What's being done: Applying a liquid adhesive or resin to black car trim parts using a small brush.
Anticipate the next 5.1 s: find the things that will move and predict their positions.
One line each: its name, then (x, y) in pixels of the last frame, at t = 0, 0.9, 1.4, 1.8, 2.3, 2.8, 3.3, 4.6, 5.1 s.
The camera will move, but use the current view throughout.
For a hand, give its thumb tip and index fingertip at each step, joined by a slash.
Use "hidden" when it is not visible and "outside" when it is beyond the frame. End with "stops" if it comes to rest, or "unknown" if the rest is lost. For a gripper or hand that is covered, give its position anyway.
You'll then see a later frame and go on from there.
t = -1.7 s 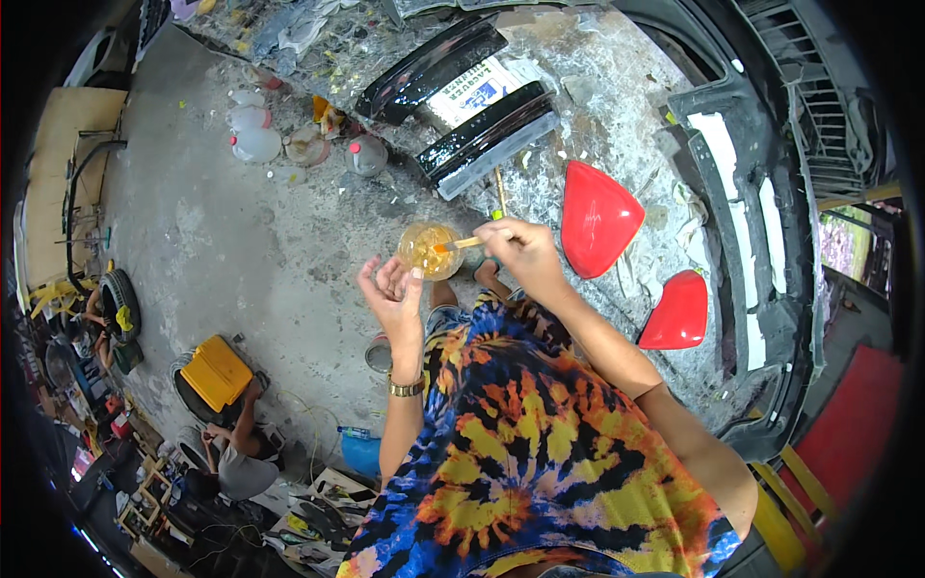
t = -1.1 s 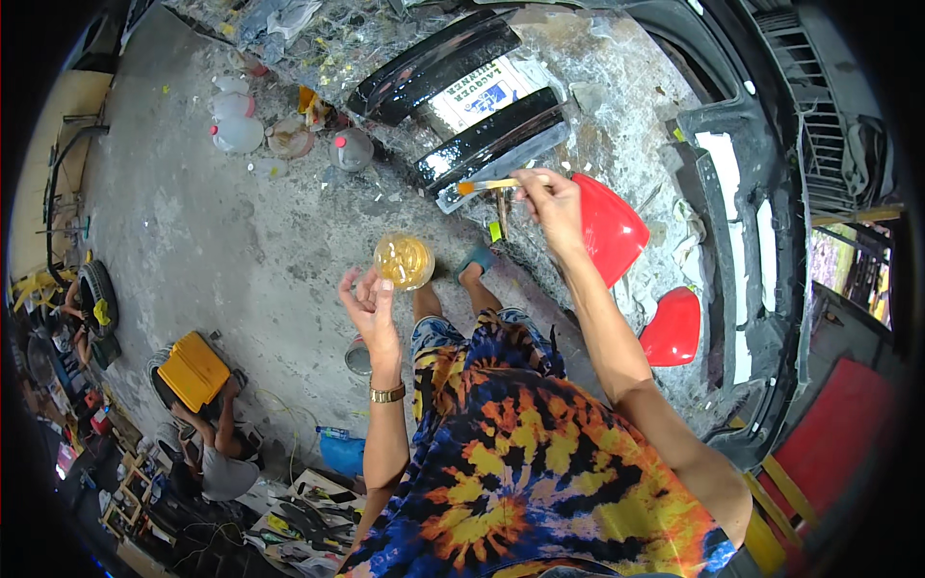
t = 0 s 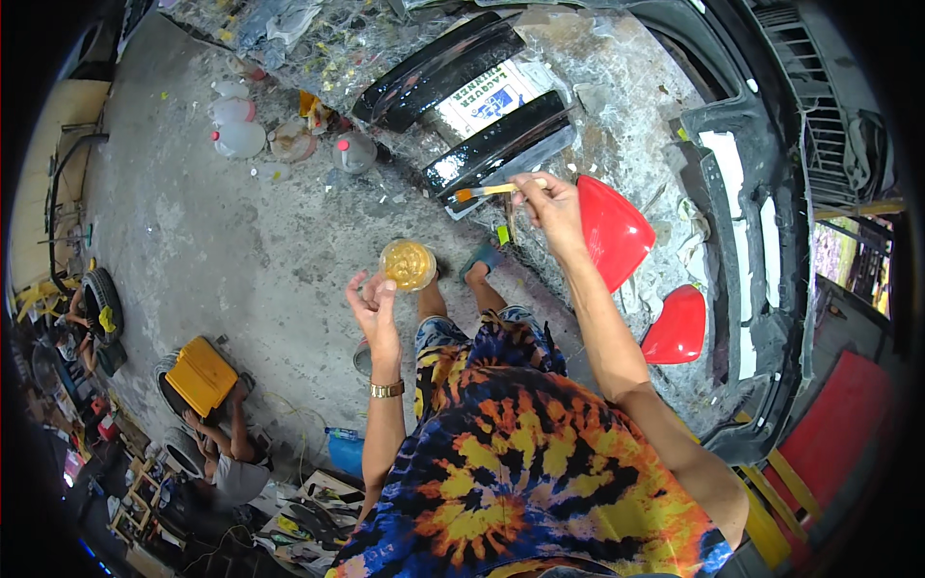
clear plastic cup of amber resin: (408, 266) (415, 267) (420, 267) (436, 259) (456, 254) (432, 268) (411, 267) (389, 262) (393, 260)
small wooden brush with orange bristles: (490, 189) (521, 179) (544, 168) (481, 254) (522, 221) (555, 160) (548, 163) (517, 203) (538, 183)
left hand: (389, 283)/(365, 273) (397, 282)/(373, 273) (401, 285)/(376, 273) (424, 280)/(385, 267) (432, 275)/(400, 264) (407, 291)/(386, 281) (386, 290)/(371, 282) (367, 282)/(352, 275) (372, 280)/(354, 273)
right hand: (520, 181)/(510, 182) (550, 172)/(541, 173) (575, 162)/(565, 162) (508, 256)/(500, 249) (561, 207)/(546, 211) (587, 155)/(578, 157) (580, 157)/(571, 158) (515, 234)/(522, 225) (573, 187)/(563, 184)

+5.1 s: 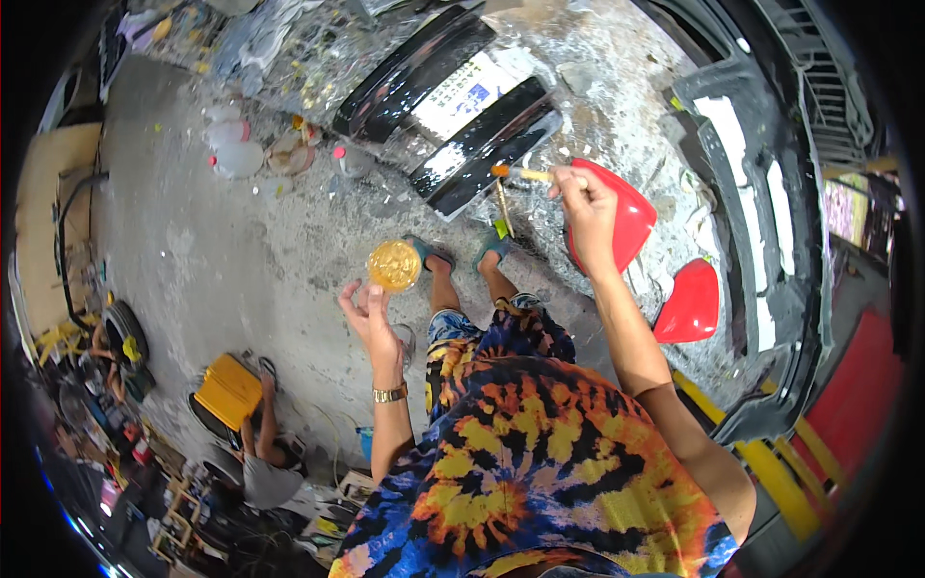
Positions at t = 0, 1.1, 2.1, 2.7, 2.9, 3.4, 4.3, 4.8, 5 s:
clear plastic cup of amber resin: (393, 266) (380, 261) (387, 265) (375, 264) (376, 264) (451, 275) (510, 230) (493, 243) (486, 250)
small wooden brush with orange bristles: (526, 173) (459, 231) (495, 207) (540, 173) (505, 194) (557, 152) (574, 204) (576, 125) (547, 138)
left hand: (374, 288)/(358, 282) (358, 279)/(349, 271) (362, 282)/(351, 274) (353, 282)/(341, 271) (350, 282)/(339, 272) (423, 291)/(404, 274) (489, 244)/(464, 237) (469, 264)/(447, 255) (463, 269)/(439, 260)
right hand: (562, 174)/(552, 172) (485, 278)/(473, 255) (527, 213)/(520, 206) (561, 187)/(554, 180) (512, 230)/(514, 215) (578, 159)/(571, 152) (602, 189)/(592, 195) (601, 120)/(591, 120) (574, 129)/(564, 133)

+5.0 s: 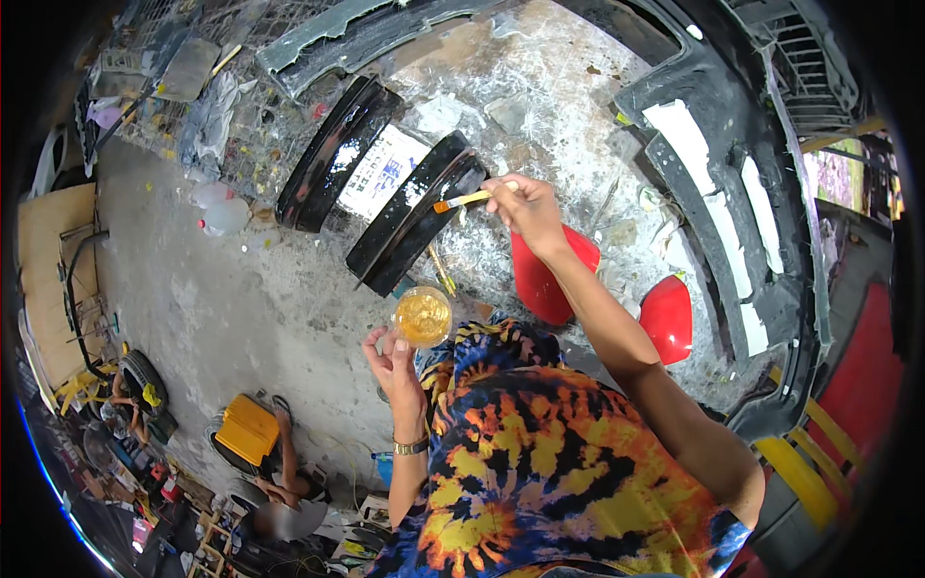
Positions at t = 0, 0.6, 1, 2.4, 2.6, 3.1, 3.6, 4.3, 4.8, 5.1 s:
clear plastic cup of amber resin: (422, 316) (423, 315) (426, 316) (423, 308) (423, 308) (419, 310) (416, 318) (349, 358) (273, 300) (281, 299)
small wooden brush with orange bristles: (468, 198) (456, 216) (505, 170) (500, 190) (490, 202) (496, 167) (506, 160) (525, 214) (470, 303) (346, 324)
left hand: (399, 339)/(383, 329) (399, 338)/(386, 325) (403, 338)/(387, 326) (398, 330)/(382, 318) (399, 332)/(381, 318) (396, 334)/(379, 320) (393, 343)/(377, 328) (328, 381)/(316, 368) (252, 314)/(246, 299) (261, 311)/(255, 292)
right hand: (496, 184)/(486, 189) (470, 242)/(467, 226) (525, 179)/(519, 176) (509, 212)/(509, 196) (501, 224)/(498, 207) (503, 196)/(502, 180) (524, 157)/(516, 160) (564, 219)/(551, 214) (500, 323)/(489, 313) (380, 339)/(373, 327)

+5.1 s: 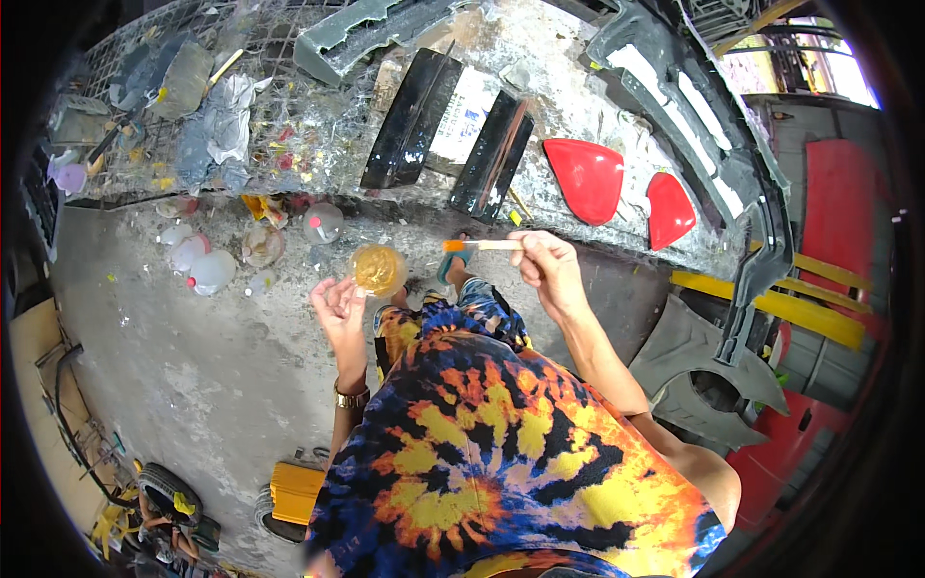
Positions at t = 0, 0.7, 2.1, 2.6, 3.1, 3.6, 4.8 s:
clear plastic cup of amber resin: (376, 270) (420, 281) (422, 230) (416, 262) (414, 270) (414, 261) (406, 270)
small wooden brush with orange bristles: (486, 244) (507, 240) (467, 169) (466, 173) (482, 132) (470, 154) (529, 69)
left hand: (358, 290)/(337, 277) (412, 311)/(385, 316) (424, 253)/(390, 268) (417, 287)/(388, 301) (411, 295)/(386, 305) (410, 286)/(385, 296) (401, 298)/(379, 304)
right hand: (529, 239)/(514, 235) (534, 219)/(520, 219) (473, 132)/(470, 141) (462, 145)/(461, 148) (480, 104)/(481, 110) (465, 132)/(466, 135) (540, 50)/(537, 54)

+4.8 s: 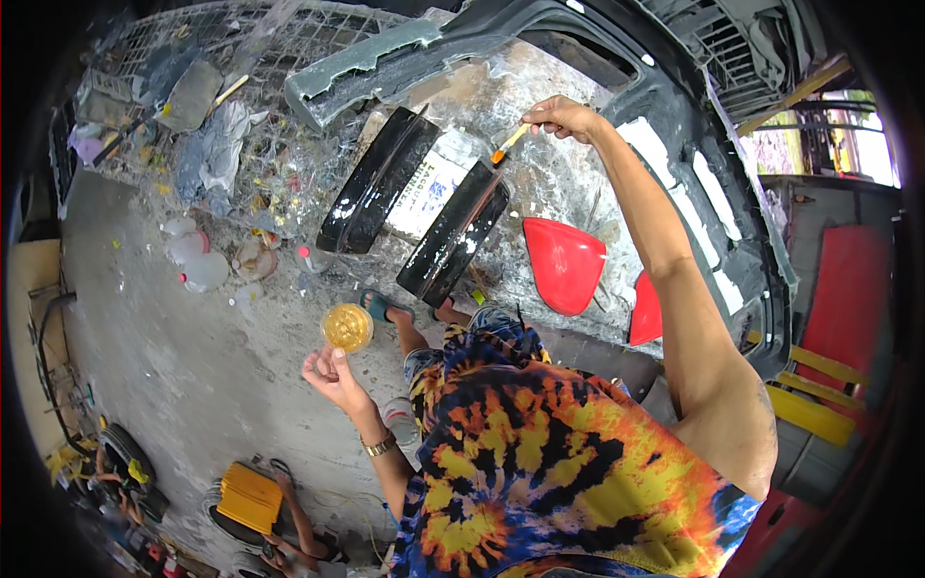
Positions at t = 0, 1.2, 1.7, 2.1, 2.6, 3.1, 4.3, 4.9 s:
clear plastic cup of amber resin: (347, 327) (310, 369) (296, 377) (294, 373) (290, 370) (287, 368) (370, 327) (336, 313)
small wooden brush with orange bristles: (512, 140) (486, 157) (492, 142) (498, 169) (514, 165) (490, 163) (424, 316) (417, 280)
left hand: (335, 351)/(318, 351) (301, 398)/(288, 398) (286, 408)/(280, 410) (282, 403)/(274, 404) (278, 401)/(272, 404) (274, 398)/(267, 401) (352, 351)/(323, 341) (316, 333)/(293, 321)
right hand: (526, 120)/(524, 124) (507, 139)/(501, 145) (507, 139)/(500, 140) (511, 172)/(503, 167) (525, 169)/(519, 165) (494, 167)/(488, 165) (449, 308)/(435, 304) (438, 288)/(432, 279)

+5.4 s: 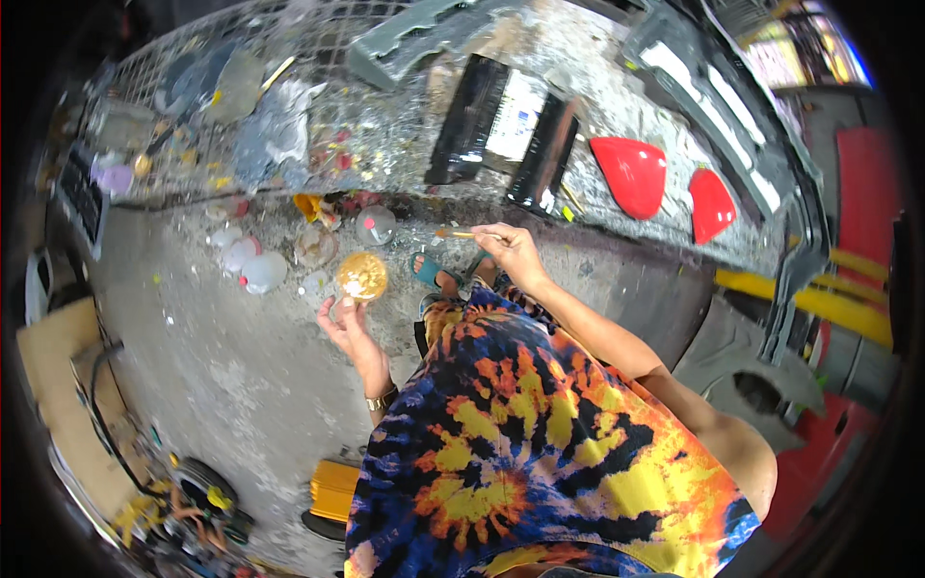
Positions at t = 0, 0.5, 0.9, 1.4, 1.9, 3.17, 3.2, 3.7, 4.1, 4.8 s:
clear plastic cup of amber resin: (361, 276) (358, 247) (341, 231) (335, 232) (350, 229) (383, 237) (383, 237) (401, 234) stops
small wooden brush with orange bristles: (465, 234) (479, 248) (505, 238) (541, 225) (552, 226) (457, 247) (456, 247) (466, 229) (466, 233) (460, 259)
left hand: (347, 300)/(336, 295) (336, 266)/(329, 262) (316, 244)/(311, 240) (309, 237)/(303, 234) (325, 239)/(316, 232) (363, 246)/(342, 232) (362, 246)/(341, 232) (391, 248)/(361, 228) (392, 248)/(363, 226) (397, 259)/(358, 230)
right hand: (483, 236)/(477, 233) (493, 249)/(486, 245) (516, 244)/(513, 237) (561, 238)/(552, 232) (570, 237)/(562, 230) (476, 260)/(469, 249) (478, 260)/(472, 249) (496, 233)/(488, 230) (487, 249)/(483, 240) (488, 280)/(482, 266)

